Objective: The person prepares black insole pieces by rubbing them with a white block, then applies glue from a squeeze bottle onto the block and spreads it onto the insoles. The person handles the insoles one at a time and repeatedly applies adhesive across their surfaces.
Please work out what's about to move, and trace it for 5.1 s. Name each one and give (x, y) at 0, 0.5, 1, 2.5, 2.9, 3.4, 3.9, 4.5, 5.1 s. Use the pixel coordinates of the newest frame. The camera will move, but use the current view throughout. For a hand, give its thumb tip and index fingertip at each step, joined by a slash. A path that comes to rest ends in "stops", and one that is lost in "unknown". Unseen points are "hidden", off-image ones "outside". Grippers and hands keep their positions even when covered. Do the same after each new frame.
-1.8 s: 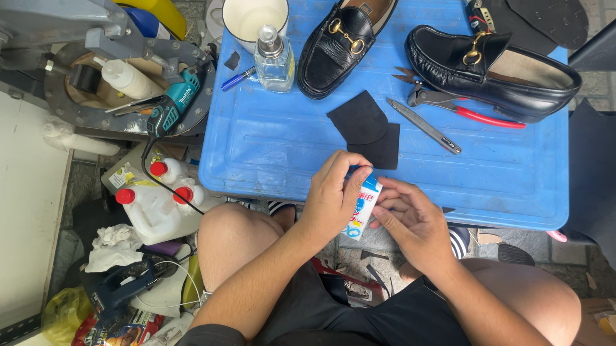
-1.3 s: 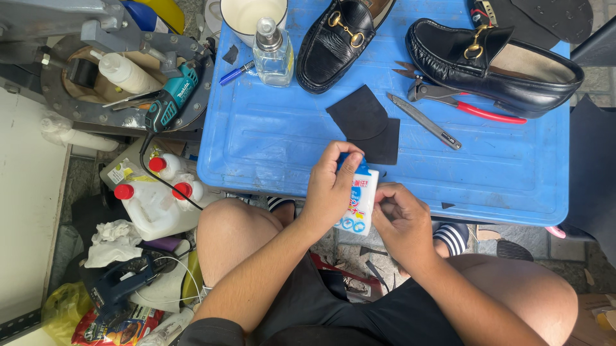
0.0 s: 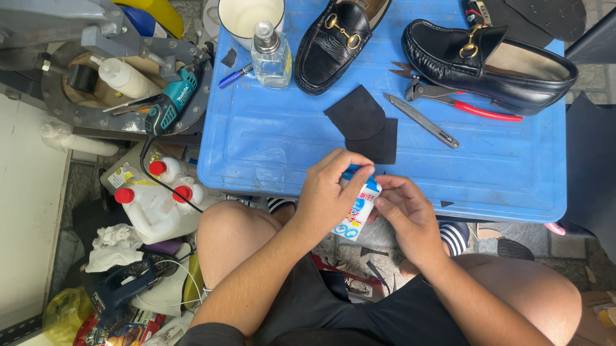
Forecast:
blue and white printed sponge packet: (356, 205) (353, 203) (345, 199) hidden hidden hidden hidden hidden hidden
grey utility knife: (422, 120) (422, 120) (422, 120) (392, 113) (305, 147) (298, 146) (319, 178) (281, 154) (297, 178)
left hand: (371, 170)/(367, 165) (365, 164)/(362, 158) (351, 159)/(349, 153) (315, 171)/(304, 137) (312, 170)/(294, 130) (313, 171)/(296, 131) (315, 169)/(297, 130) (303, 172)/(284, 136) (302, 171)/(284, 137)
right hand: (380, 199)/(375, 182) (374, 200)/(369, 186) (365, 207)/(367, 202) (416, 127)/(414, 111) (330, 153)/(326, 135) (323, 155)/(322, 139) (344, 184)/(343, 169) (307, 158)/(304, 141) (327, 185)/(325, 169)

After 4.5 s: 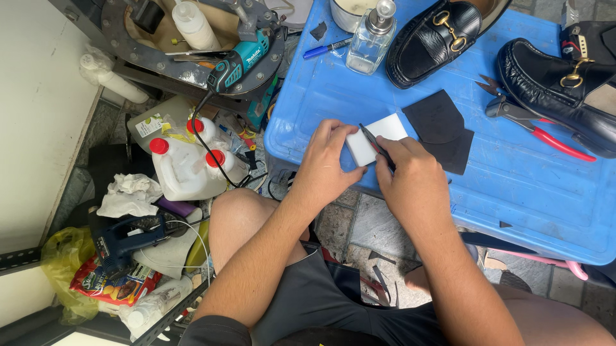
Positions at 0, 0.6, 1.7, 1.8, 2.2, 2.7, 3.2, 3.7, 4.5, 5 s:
large white sponge block: (376, 139) (378, 140) (443, 191) (460, 192) (431, 189) (216, 41) hidden hidden hidden hidden
small white sponge block: hidden hidden (417, 189) (414, 185) (430, 185) (449, 185) (428, 179) (478, 157) (517, 168) (379, 139)
grey utility knife: (378, 149) (387, 177) (498, 169) (502, 169) (493, 172) (492, 170) (487, 159) (554, 170) (581, 211) (391, 130)
black loafer with gold buckle: (446, 37) (446, 37) (446, 37) (446, 37) (446, 37) (446, 37) (446, 37) (446, 37) (428, 139) (362, 131)
left hand: (362, 170)/(354, 129) (361, 168)/(354, 130) (424, 186)/(429, 167) (414, 176)/(420, 160) (447, 201)/(442, 174) (222, 34)/(207, 31) (201, 33)/(149, 24) (445, 112)/(432, 64) (420, 169)/(435, 104) (364, 164)/(378, 100)
right hand: (379, 157)/(379, 139) (393, 189)/(392, 173) (468, 187)/(483, 185) (475, 189)/(488, 185) (460, 190)/(476, 194) (467, 181)/(474, 196) (442, 180)/(461, 177) (499, 159)/(518, 174) (522, 185)/(575, 205) (399, 149)/(421, 127)

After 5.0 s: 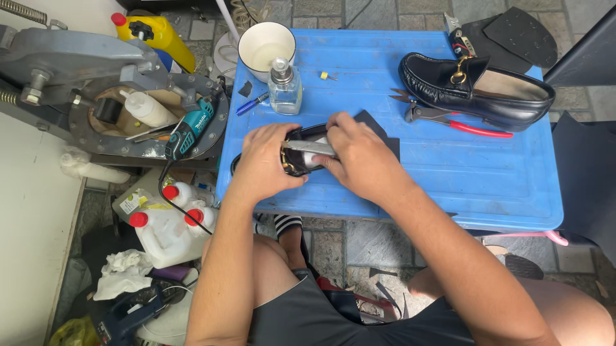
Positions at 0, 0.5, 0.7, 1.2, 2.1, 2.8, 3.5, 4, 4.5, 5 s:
small white sponge block: (314, 157) (289, 123) stops
grey utility knife: (313, 147) (362, 101) stops
black loafer with gold buckle: (294, 154) (263, 142) (273, 133) (261, 144) stops
black rounded insole piece: (521, 37) (521, 37) (521, 37) (521, 37) (495, 30) (572, 24) (458, 150) (409, 202) (429, 200) (429, 207)
black rounded insole piece: (486, 43) (486, 43) (486, 43) (486, 43) (483, 55) (545, 56) (450, 194) (480, 162) (494, 166) (485, 169)
left hand: (303, 181)/(297, 126) (270, 176)/(253, 116) (283, 166)/(256, 101) (387, 175)/(389, 143) (378, 170)/(375, 141) (380, 171)/(378, 144) (412, 183)/(400, 159) (386, 173)/(399, 171) (400, 184)/(420, 170) (424, 230)/(430, 176)
right hand: (320, 161)/(331, 139) (369, 114)/(370, 91) (381, 132)/(381, 117) (546, 121)/(559, 91) (499, 57)/(543, 6) (588, 43)/outside (482, 181)/(498, 155) (503, 180)/(522, 142) (493, 196)/(506, 172) (493, 201)/(507, 183)

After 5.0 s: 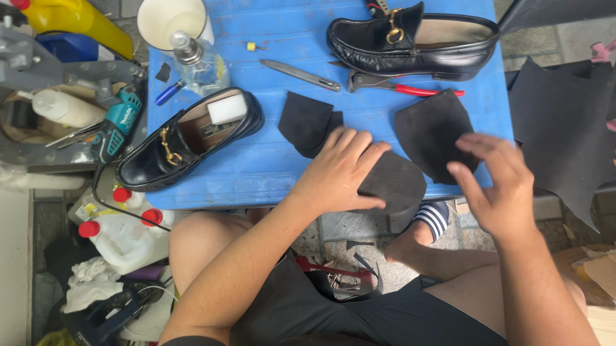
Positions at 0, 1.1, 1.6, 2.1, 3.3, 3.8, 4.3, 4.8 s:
small white sponge block: (227, 109) hidden (239, 93) (385, 146) (387, 144) (347, 119) (421, 161) (356, 138)
black rounded insole piece: (387, 180) (322, 207) (350, 153) (354, 149) (361, 150) (361, 158) (361, 164) (357, 164)
left hand: (383, 205)/(385, 147) (283, 132)/(265, 111) (242, 100)/(223, 86) (338, 158)/(333, 137) (333, 168)/(337, 149) (333, 165)/(335, 156) (334, 166)/(330, 164) (342, 179)/(339, 156)
right hand: (450, 167)/(464, 146) (384, 211)/(378, 222) (381, 171)/(392, 147) (383, 169)/(394, 144) (399, 162)/(384, 143) (354, 136)/(341, 117) (437, 164)/(423, 150) (358, 156)/(352, 134)

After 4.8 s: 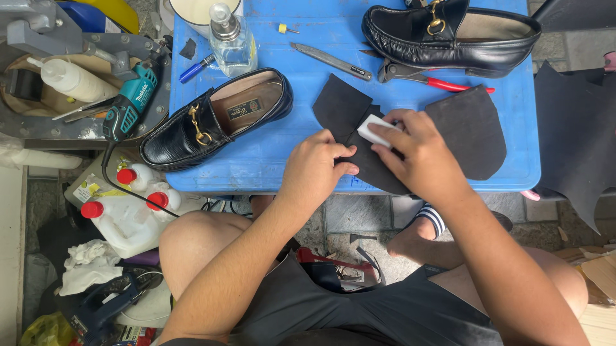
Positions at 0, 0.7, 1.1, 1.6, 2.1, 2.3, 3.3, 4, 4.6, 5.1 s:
small white sponge block: (378, 132) (385, 140) (401, 188) (356, 149) (357, 155) (359, 159) (471, 179) (540, 132) (486, 144) (456, 149)
black rounded insole piece: (377, 159) (381, 157) (382, 152) (375, 139) (384, 140) (384, 141) (388, 152) (392, 146) stops
black rounded insole piece: (468, 131) (468, 131) (468, 131) (468, 131) (468, 131) (468, 131) (468, 131) (506, 143) (471, 161) (435, 163)
left hand: (358, 173)/(355, 150) (348, 160)/(344, 153) (348, 160)/(337, 160) (339, 160)/(333, 158) (362, 136)/(331, 137) (362, 137)/(333, 137) (360, 139)/(335, 136) (466, 143)/(467, 130) (437, 179)/(432, 168) (375, 162)/(341, 149)
right hand: (377, 150)/(373, 127) (385, 156)/(385, 133) (403, 209)/(395, 185) (356, 168)/(353, 146) (358, 172)/(352, 152) (361, 178)/(354, 160) (479, 200)/(476, 175) (529, 150)/(558, 134) (474, 163)/(500, 127) (450, 163)/(458, 132)

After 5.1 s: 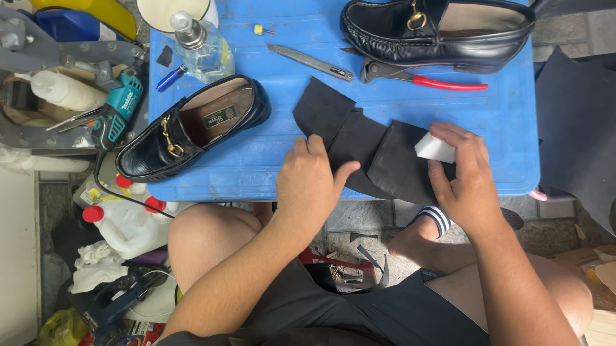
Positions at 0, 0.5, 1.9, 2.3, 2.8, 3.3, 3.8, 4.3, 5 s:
small white sponge block: (435, 148) (433, 149) (393, 117) (458, 158) (392, 109) (408, 123) (454, 172) (381, 123) (385, 148)
black rounded insole piece: (358, 149) (370, 157) (335, 130) stops
black rounded insole piece: (407, 165) (401, 163) (407, 161) (409, 150) (406, 158) (399, 155) (405, 151) (393, 159) (403, 142)
left hand: (354, 164)/(318, 152) (357, 169)/(368, 135) (384, 183)/(384, 161) (381, 179)/(382, 159) (379, 176)/(384, 159) (375, 175)/(371, 164) (377, 175)/(368, 168) (367, 167)/(369, 163) (374, 172)/(366, 168)
right hand: (431, 162)/(436, 130) (409, 159)/(436, 140) (390, 133)/(392, 111) (455, 170)/(457, 150) (389, 125)/(387, 103) (407, 140)/(408, 116) (454, 188)/(447, 163) (384, 143)/(377, 121) (385, 166)/(378, 143)

